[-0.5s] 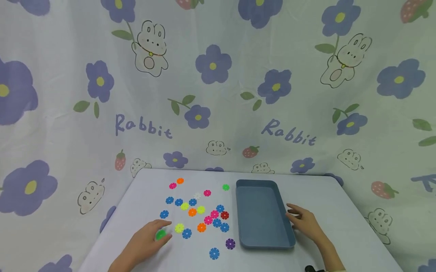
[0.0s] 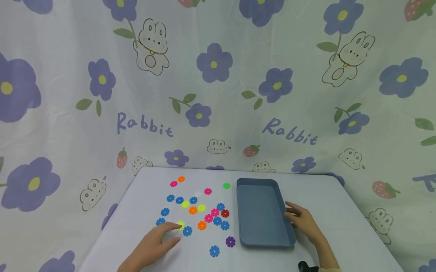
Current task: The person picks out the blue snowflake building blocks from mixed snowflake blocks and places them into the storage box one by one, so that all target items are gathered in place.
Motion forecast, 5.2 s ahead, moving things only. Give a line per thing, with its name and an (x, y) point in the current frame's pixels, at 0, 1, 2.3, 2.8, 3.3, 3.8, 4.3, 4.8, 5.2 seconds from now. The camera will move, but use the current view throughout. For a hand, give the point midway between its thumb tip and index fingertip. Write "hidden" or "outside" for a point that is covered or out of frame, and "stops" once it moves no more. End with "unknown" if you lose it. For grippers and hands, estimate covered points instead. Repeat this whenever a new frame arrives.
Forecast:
blue snowflake block: (215, 251) (215, 251) (213, 248) (217, 238) (238, 211) (253, 191) (261, 187) (264, 188) (268, 189)
left hand: (177, 237) (200, 244) (209, 253) (213, 238) (234, 210) (249, 189) (256, 186) (258, 188) (262, 190)

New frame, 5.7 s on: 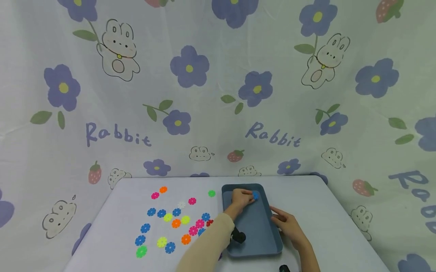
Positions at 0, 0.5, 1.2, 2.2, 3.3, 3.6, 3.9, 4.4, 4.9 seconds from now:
left hand: (250, 197) (251, 198) (250, 198) (250, 198) (232, 197) (220, 203) (209, 210) (201, 217) (202, 220)

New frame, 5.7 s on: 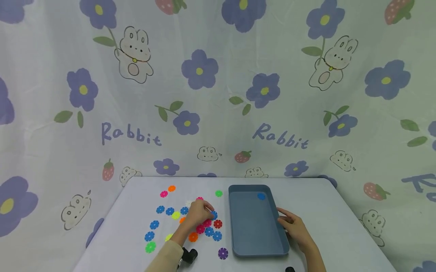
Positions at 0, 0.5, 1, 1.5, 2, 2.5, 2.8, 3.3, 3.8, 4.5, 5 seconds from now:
blue snowflake block: (214, 215) (222, 208) (236, 202) (249, 195) (258, 196) (262, 199) (265, 201) stops
left hand: (210, 216) (217, 207) (230, 200) (244, 195) (254, 198) (257, 199) (261, 201) (260, 204) stops

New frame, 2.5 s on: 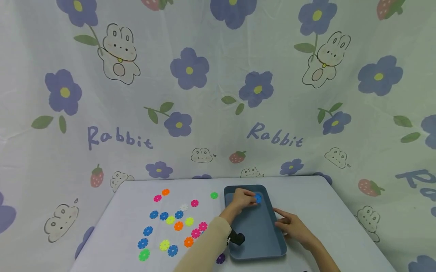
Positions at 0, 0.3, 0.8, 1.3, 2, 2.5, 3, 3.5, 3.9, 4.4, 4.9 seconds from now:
left hand: (253, 200) (257, 202) (256, 205) (255, 205) (255, 207) (256, 207) (256, 208) (256, 207) (256, 205) (244, 199) (217, 207)

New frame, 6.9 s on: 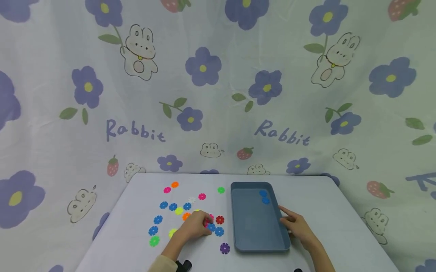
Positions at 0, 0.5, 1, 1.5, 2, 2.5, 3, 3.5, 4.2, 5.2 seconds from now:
blue snowflake block: (211, 227) (214, 223) (226, 214) (241, 209) (255, 206) (262, 205) (266, 205) (268, 207) stops
left hand: (208, 231) (211, 227) (222, 213) (237, 208) (251, 206) (256, 204) (260, 204) (263, 207) stops

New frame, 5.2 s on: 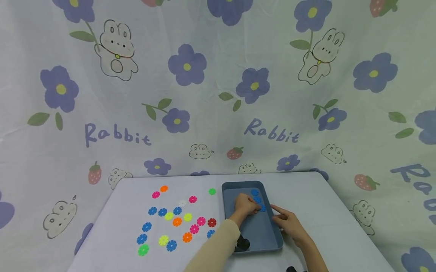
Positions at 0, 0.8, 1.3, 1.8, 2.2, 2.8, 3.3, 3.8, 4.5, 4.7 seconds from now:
blue snowflake block: (211, 234) (211, 234) (211, 234) (211, 234) (211, 234) (211, 234) (211, 234) (211, 234) (215, 234) (218, 230)
left hand: (256, 210) (255, 208) (254, 208) (245, 204) (230, 208) (212, 225) (204, 235) (208, 239) (210, 236) (212, 232)

